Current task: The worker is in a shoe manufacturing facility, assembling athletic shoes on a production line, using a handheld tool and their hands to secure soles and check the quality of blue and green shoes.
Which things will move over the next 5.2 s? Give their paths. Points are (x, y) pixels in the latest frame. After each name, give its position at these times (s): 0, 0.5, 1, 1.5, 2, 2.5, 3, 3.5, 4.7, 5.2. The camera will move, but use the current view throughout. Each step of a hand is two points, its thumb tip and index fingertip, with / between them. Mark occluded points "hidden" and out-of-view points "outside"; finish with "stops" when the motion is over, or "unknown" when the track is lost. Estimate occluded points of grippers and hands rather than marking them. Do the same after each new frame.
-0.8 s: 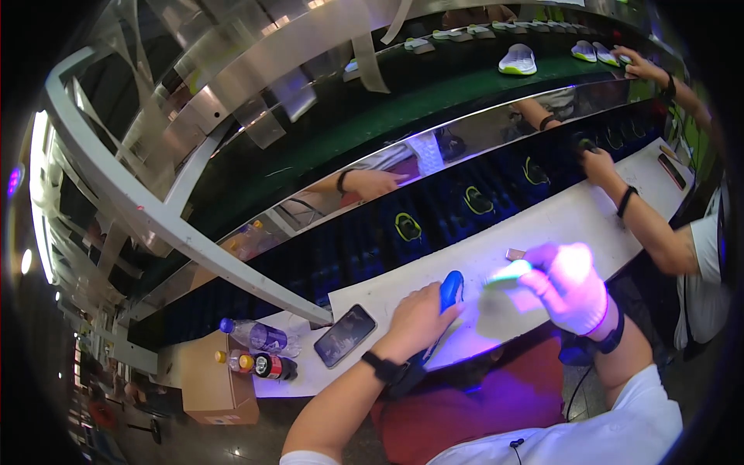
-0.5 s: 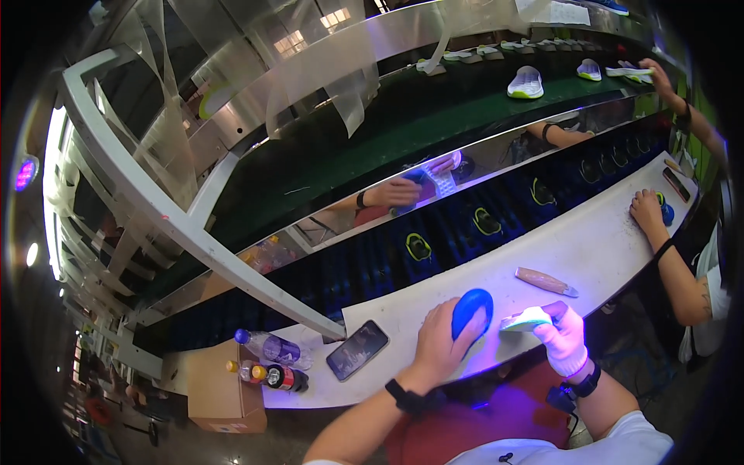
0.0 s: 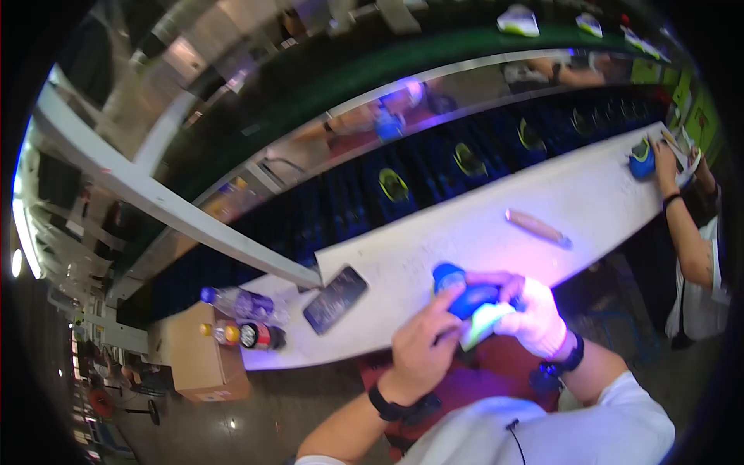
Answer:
blue shoe upper on a last: (463, 293) (458, 310) (440, 319) (429, 321) (403, 325) (478, 300) (468, 301) (500, 282) (427, 276) (483, 323)
white and green sole: (486, 322) (477, 342) (453, 352) (433, 355) (420, 344) (498, 325) (482, 337) (507, 302) hidden (500, 319)
left hand: (459, 323)/(452, 316) (470, 356)/(441, 343) (426, 352)/(424, 328) (429, 383)/(402, 350) (412, 364)/(378, 327) (474, 349)/(461, 305) (477, 346)/(461, 336) (485, 324)/(470, 303) (452, 287)/(428, 261) (483, 331)/(471, 289)
right hand: (491, 322)/(499, 310) (480, 349)/(497, 326) (453, 361)/(470, 334) (451, 345)/(454, 330) (420, 355)/(431, 339) (483, 355)/(482, 301) (465, 359)/(474, 317) (529, 294)/(530, 266) (430, 232)/(424, 236) (509, 312)/(475, 270)

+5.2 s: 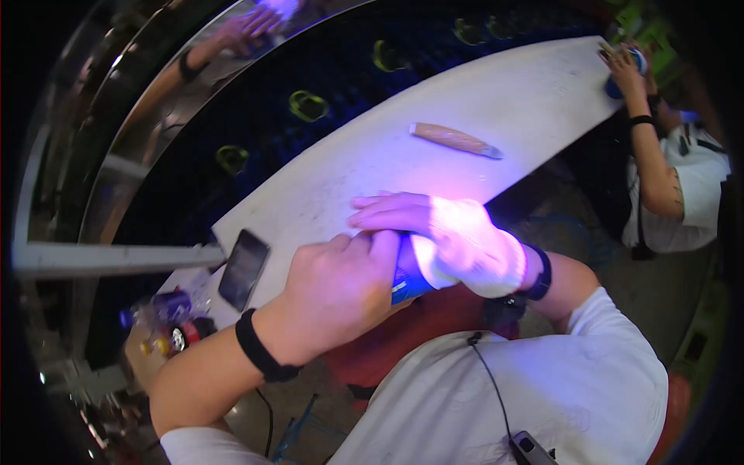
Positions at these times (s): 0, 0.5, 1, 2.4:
blue shoe upper on a last: (407, 270) (338, 294) (342, 305) hidden
white and green sole: (428, 263) (370, 301) (373, 314) hidden
left hand: (408, 281)/(380, 236) (347, 331)/(309, 303) (351, 324)/(317, 302) (253, 219)/(224, 194)
right hand: (426, 270)/(374, 216) (385, 307)/(359, 239) (386, 300)/(363, 257) outside

